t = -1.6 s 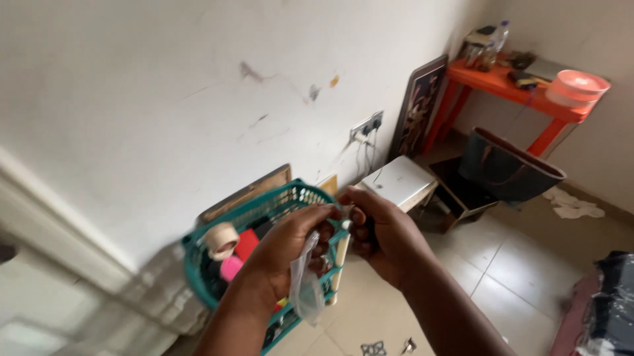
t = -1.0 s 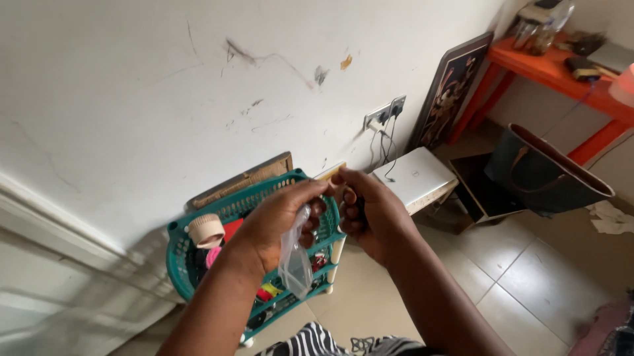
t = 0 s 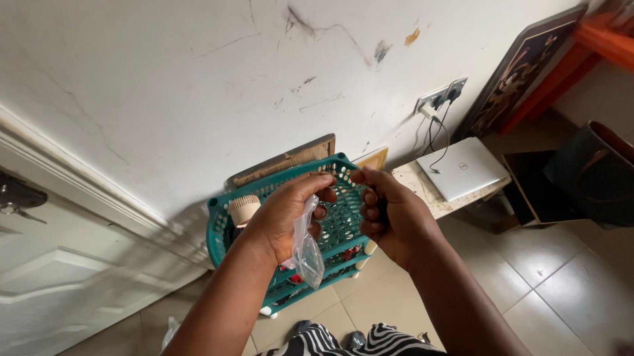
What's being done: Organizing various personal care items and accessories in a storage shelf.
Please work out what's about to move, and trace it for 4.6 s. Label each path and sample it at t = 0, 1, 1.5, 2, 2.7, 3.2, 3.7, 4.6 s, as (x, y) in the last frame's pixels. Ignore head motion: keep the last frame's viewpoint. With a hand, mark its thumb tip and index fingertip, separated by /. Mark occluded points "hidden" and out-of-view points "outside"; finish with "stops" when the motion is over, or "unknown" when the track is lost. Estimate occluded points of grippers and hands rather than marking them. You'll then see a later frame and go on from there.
small clear plastic bag: (307, 247) (287, 266) (282, 286) (291, 280) (317, 269) (319, 285) (272, 325) (225, 341)
black and gold battery: hidden (360, 225) (346, 235) (342, 216) (377, 210) (351, 219) hidden hidden
black battery: hidden (367, 225) (354, 233) (350, 218) (385, 211) (363, 217) hidden hidden
left hand: (325, 177)/(331, 184) (297, 200)/(307, 202) (289, 218)/(300, 221) (299, 212)/(310, 216) (339, 208)/(338, 205) (352, 234)/(344, 235) (289, 267)/(283, 272) (228, 282)/(227, 286)
right hand: (369, 170)/(360, 181) (364, 189)/(355, 194) (351, 202)/(339, 208) (382, 181)/(332, 191) (422, 176)/(356, 172) (395, 179)/(342, 182) (286, 244)/(284, 254) (245, 278)/(250, 274)

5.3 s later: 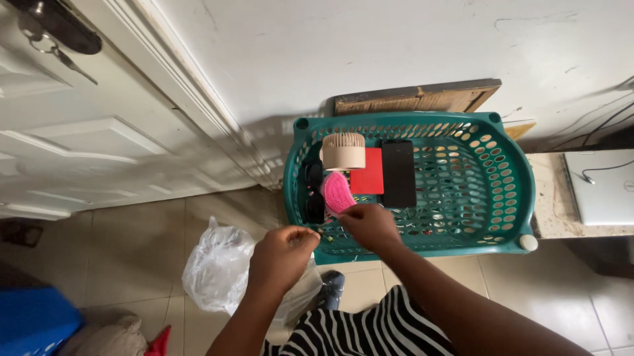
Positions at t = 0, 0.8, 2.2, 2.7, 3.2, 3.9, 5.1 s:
small clear plastic bag: (300, 294) (338, 290) (534, 346) outside outside outside outside
linked thin elastic bands: hidden hidden (622, 251) outside outside outside outside
left hand: (317, 238)/(310, 238) (360, 234)/(353, 236) outside/(601, 265) outside outside outside outside
right hand: (342, 219)/(345, 216) (418, 215)/(421, 224) (631, 257)/(613, 254) outside outside unknown

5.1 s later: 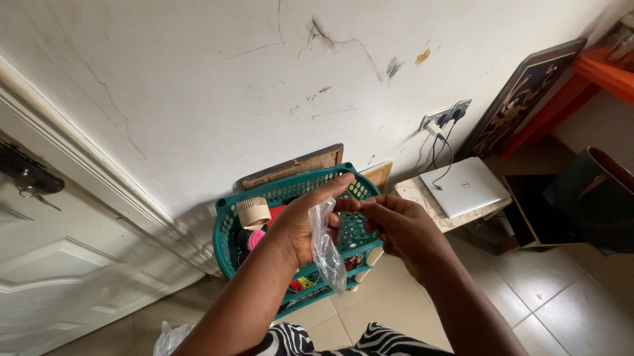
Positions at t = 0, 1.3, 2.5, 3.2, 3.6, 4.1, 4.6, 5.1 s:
small clear plastic bag: (327, 247) (319, 254) (267, 221) (311, 243) (312, 248) (348, 288) (373, 291) (404, 342)
black and gold battery: hidden hidden hidden (378, 204) (387, 225) hidden hidden hidden
linked thin elastic bands: (357, 203) (357, 192) (340, 197) (303, 180) (334, 206) (377, 241) (422, 279) outside
left hand: (345, 180)/(351, 186) (336, 194)/(335, 171) (244, 177)/(243, 169) (311, 182)/(322, 174) (322, 188)/(329, 183) (394, 240)/(401, 241) (438, 250)/(450, 271) (473, 305)/(509, 351)
right hand: (366, 202)/(363, 211) (373, 198)/(369, 199) (450, 203)/(445, 207) (438, 171)/(372, 174) (403, 189)/(374, 191) (441, 308)/(429, 285) (438, 310)/(434, 288) outside

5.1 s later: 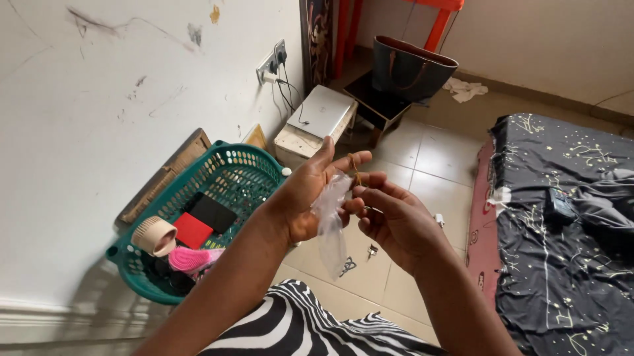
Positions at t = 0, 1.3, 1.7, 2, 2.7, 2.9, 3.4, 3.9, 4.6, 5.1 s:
small clear plastic bag: (332, 223) (436, 256) (431, 272) (433, 271) (431, 280) (441, 269) (431, 285) stops
linked thin elastic bands: (356, 173) (456, 316) (470, 347) (511, 349) (481, 345) (484, 333) (368, 307) hidden hidden hidden
left hand: (324, 140)/(367, 158) (324, 249)/(326, 249) (403, 288)/(393, 277) (396, 278)/(385, 277) (392, 286)/(382, 276) (381, 289)/(349, 253) (344, 299)/(331, 266) (209, 273)/(214, 282) (152, 250)/(174, 257) (133, 252)/(151, 251)
right hand: (366, 186)/(357, 182) (504, 263)/(483, 261) (491, 293)/(475, 276) (505, 287)/(491, 281) (487, 286)/(478, 281) (479, 274)/(477, 268) (373, 255)/(365, 259) (200, 274)/(201, 259) (152, 274)/(160, 264) (180, 268)/(184, 260)

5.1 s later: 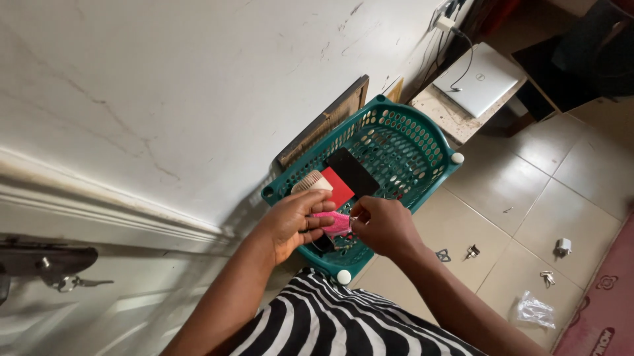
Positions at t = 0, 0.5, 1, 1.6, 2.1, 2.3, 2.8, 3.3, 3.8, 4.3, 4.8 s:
left hand: (320, 193)/(329, 195) (346, 202)/(354, 205) (568, 245)/(566, 251) outside outside outside outside outside outside outside outside
right hand: (355, 224)/(356, 215) (387, 220)/(387, 209) outside outside outside outside outside outside outside outside outside

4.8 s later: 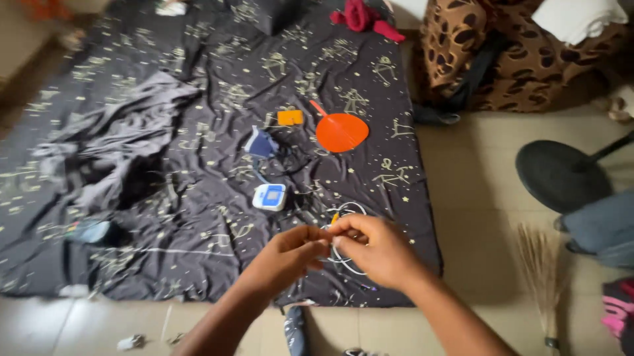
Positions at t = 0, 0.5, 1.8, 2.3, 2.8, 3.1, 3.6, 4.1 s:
left hand: (321, 244)/(330, 242) (357, 199)/(361, 201) outside outside outside outside outside outside
right hand: (338, 241)/(332, 235) (368, 188)/(365, 184) (174, 326)/(161, 322) outside outside outside outside outside

